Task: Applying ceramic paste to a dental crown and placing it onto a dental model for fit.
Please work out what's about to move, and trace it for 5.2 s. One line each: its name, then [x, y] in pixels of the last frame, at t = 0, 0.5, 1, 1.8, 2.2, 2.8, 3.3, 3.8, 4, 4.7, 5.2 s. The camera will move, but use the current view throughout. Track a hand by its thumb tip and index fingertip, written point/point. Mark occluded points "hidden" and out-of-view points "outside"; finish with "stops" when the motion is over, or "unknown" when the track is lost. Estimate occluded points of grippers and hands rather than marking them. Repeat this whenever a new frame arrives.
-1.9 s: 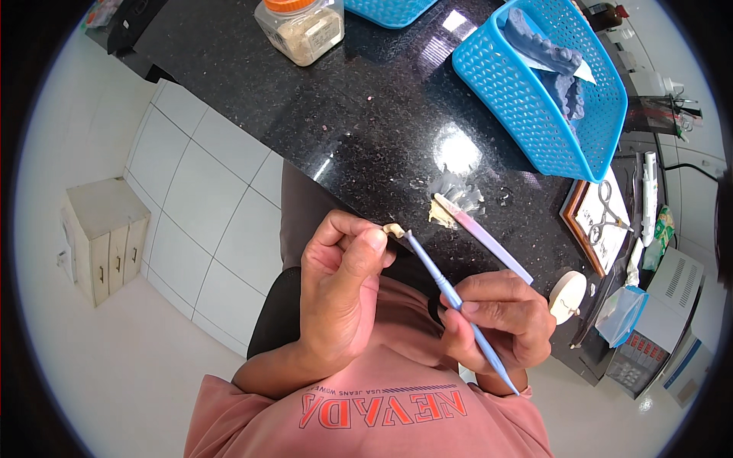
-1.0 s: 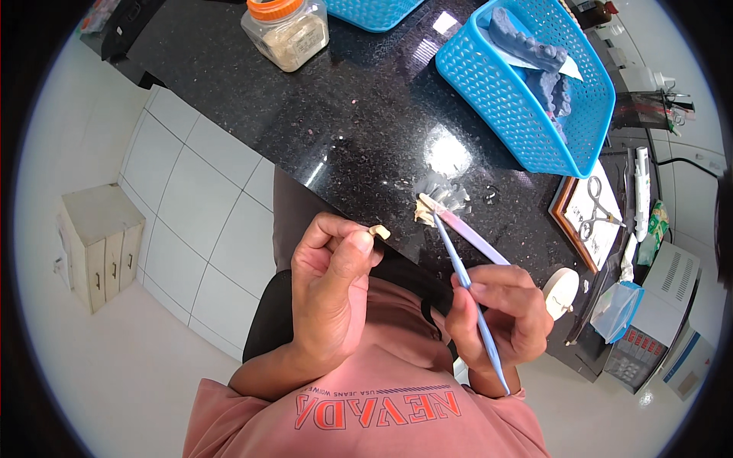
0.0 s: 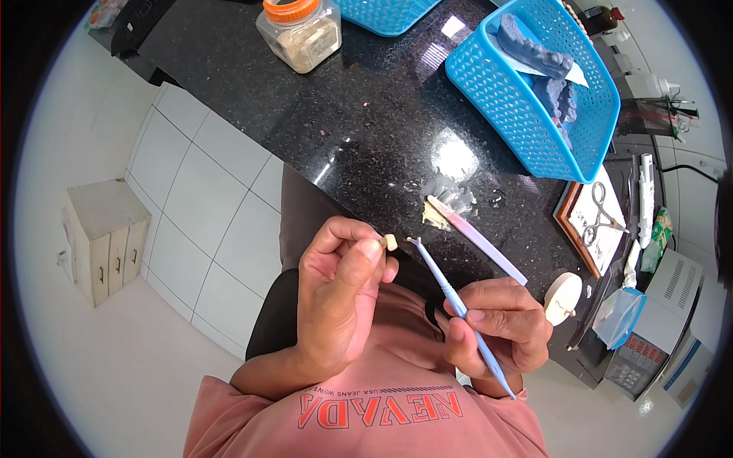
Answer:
small cream dental crown: [389, 242] [403, 232] [404, 231] [400, 231] [404, 230] [403, 230] [403, 230] [401, 231] [402, 243] [409, 249] [414, 241]
light blue double-ended dental tool: [464, 314] [466, 316] [466, 310] [472, 296] [467, 309] [466, 309] [463, 311] [459, 315] [490, 299] [493, 296] [476, 316]
left hand: [367, 244]/[371, 237] [380, 237]/[380, 241] [380, 228]/[379, 242] [380, 228]/[376, 242] [383, 236]/[381, 240] [381, 228]/[378, 244] [381, 230]/[377, 246] [379, 231]/[378, 243] [382, 237]/[381, 239] [385, 250]/[388, 249] [393, 239]/[392, 244]
right hand: [434, 314]/[474, 314] [435, 313]/[475, 313] [432, 310]/[471, 309] [449, 285]/[477, 284] [439, 308]/[475, 305] [434, 311]/[472, 306] [435, 308]/[474, 305] [435, 313]/[472, 309] [467, 296]/[499, 294] [468, 293]/[496, 290] [446, 315]/[487, 314]

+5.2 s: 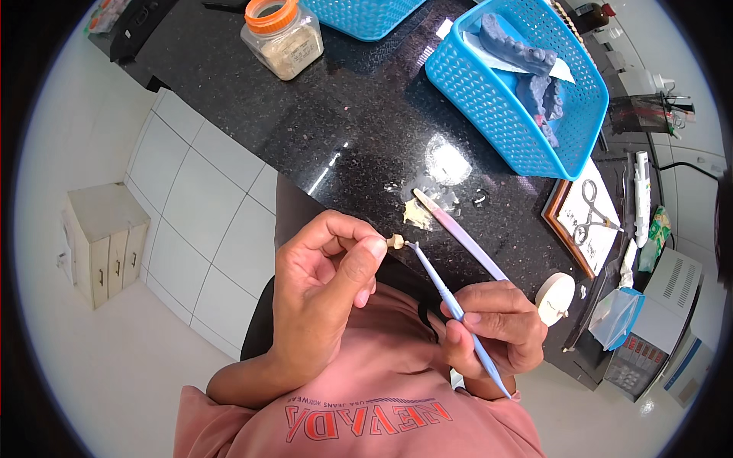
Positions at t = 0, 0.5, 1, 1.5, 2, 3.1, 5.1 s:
small cream dental crown: [396, 242] [397, 242] [397, 241] [398, 241] [403, 267] [387, 227] [391, 232]
light blue double-ended dental tool: [459, 316] [455, 321] [454, 318] [453, 321] [501, 300] [505, 290] [447, 303]
left hand: [375, 240]/[374, 245] [375, 241]/[378, 245] [376, 242]/[379, 247] [376, 241]/[380, 244] [383, 261]/[386, 258] [372, 235]/[370, 226] [377, 239]/[373, 228]
right hand: [430, 315]/[470, 315] [426, 320]/[466, 320] [425, 316]/[464, 318] [425, 321]/[463, 319] [478, 305]/[514, 300] [487, 279]/[510, 283] [421, 302]/[456, 304]

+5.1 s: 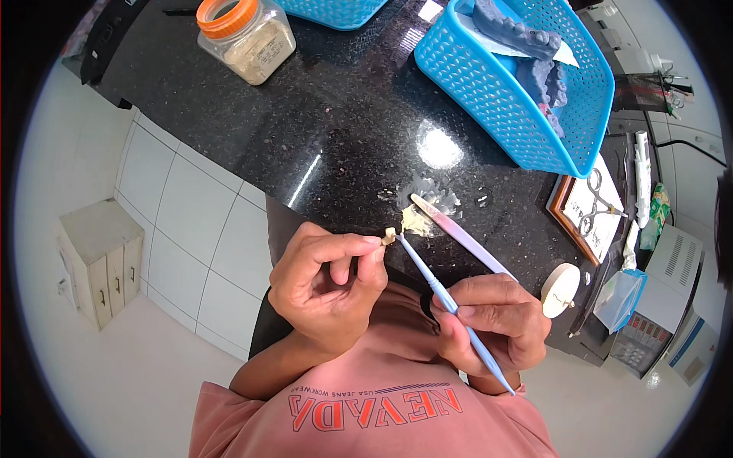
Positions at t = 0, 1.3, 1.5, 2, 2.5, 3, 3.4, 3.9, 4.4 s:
light blue double-ended dental tool: [454, 309] [467, 302] [460, 301] [461, 309] [452, 307] [452, 311] [455, 309] [450, 312] [476, 304]
left hand: [375, 243]/[371, 234] [376, 243]/[372, 237] [377, 242]/[373, 236] [379, 241]/[371, 237] [378, 242]/[373, 237] [378, 242]/[373, 239] [379, 243]/[371, 238] [379, 241]/[374, 237] [356, 245]/[371, 239]
right hand: [427, 309]/[463, 311] [443, 294]/[475, 297] [438, 293]/[467, 295] [433, 307]/[470, 308] [425, 306]/[462, 307] [423, 308]/[462, 308] [425, 308]/[465, 308] [424, 310]/[461, 309] [454, 297]/[485, 299]

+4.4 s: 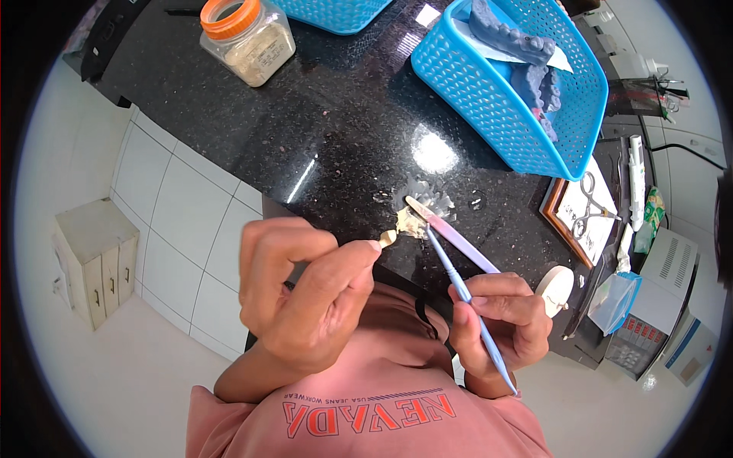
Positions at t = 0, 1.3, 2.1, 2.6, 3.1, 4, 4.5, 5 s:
small cream dental crown: [388, 237] [384, 217] [376, 222] [378, 220] [377, 220] [376, 219] [380, 221] [384, 223]
light blue double-ended dental tool: [471, 305] [446, 302] [457, 302] [447, 305] [440, 303] [442, 302] [467, 298] [460, 307]
left hand: [352, 246]/[366, 239] [351, 233]/[364, 222] [336, 231]/[350, 223] [338, 229]/[352, 221] unknown
right hand: [448, 298]/[480, 299] [415, 301]/[456, 300] [434, 290]/[463, 295] [420, 300]/[456, 300] [415, 297]/[451, 296] [412, 299]/[447, 299] [442, 295]/[473, 293] [431, 302]/[466, 302]

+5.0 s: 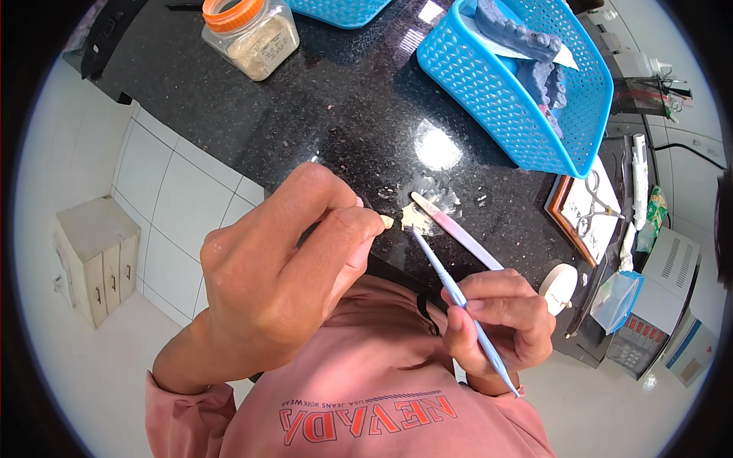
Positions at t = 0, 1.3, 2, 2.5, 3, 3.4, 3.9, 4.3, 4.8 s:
light blue double-ended dental tool: [464, 306] [517, 275] [500, 267] [494, 262] [495, 260] [502, 254] [491, 267] [498, 263] [476, 309]
pink-purple mixing spatula: [462, 236] [463, 236] [471, 238] [464, 236] [462, 234] [467, 232] [461, 243] [475, 234] [484, 218]
right hand: [434, 301]/[470, 301] [465, 274]/[496, 252] [481, 252]/[482, 232] [471, 265]/[474, 226] [473, 257]/[476, 225] [473, 256]/[477, 222] [468, 277]/[470, 235] [465, 261]/[479, 229] [452, 294]/[481, 292]

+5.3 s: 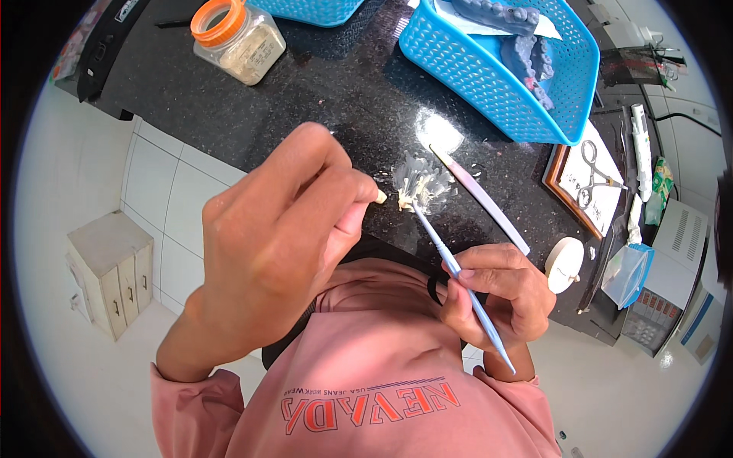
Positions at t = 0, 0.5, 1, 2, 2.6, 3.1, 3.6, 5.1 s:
small cream dental crown: [380, 197] [380, 188] [384, 207] [378, 198] [375, 196] [375, 203] [375, 205] [523, 315]
light blue double-ended dental tool: [462, 281] [475, 280] [493, 234] [530, 257] [459, 220] [454, 226] [443, 224] [593, 322]
left hand: [339, 201]/[354, 191] [341, 191]/[356, 184] [343, 209]/[358, 204] [337, 206]/[354, 201] [335, 205]/[349, 197] [333, 211]/[350, 204] [335, 211]/[349, 204] [504, 329]/[497, 312]
right hand: [443, 273]/[466, 271] [453, 278]/[482, 272] [420, 247]/[445, 215] [465, 258]/[482, 251] [405, 226]/[421, 191] [407, 222]/[419, 199] [393, 222]/[407, 196] [501, 330]/[556, 299]

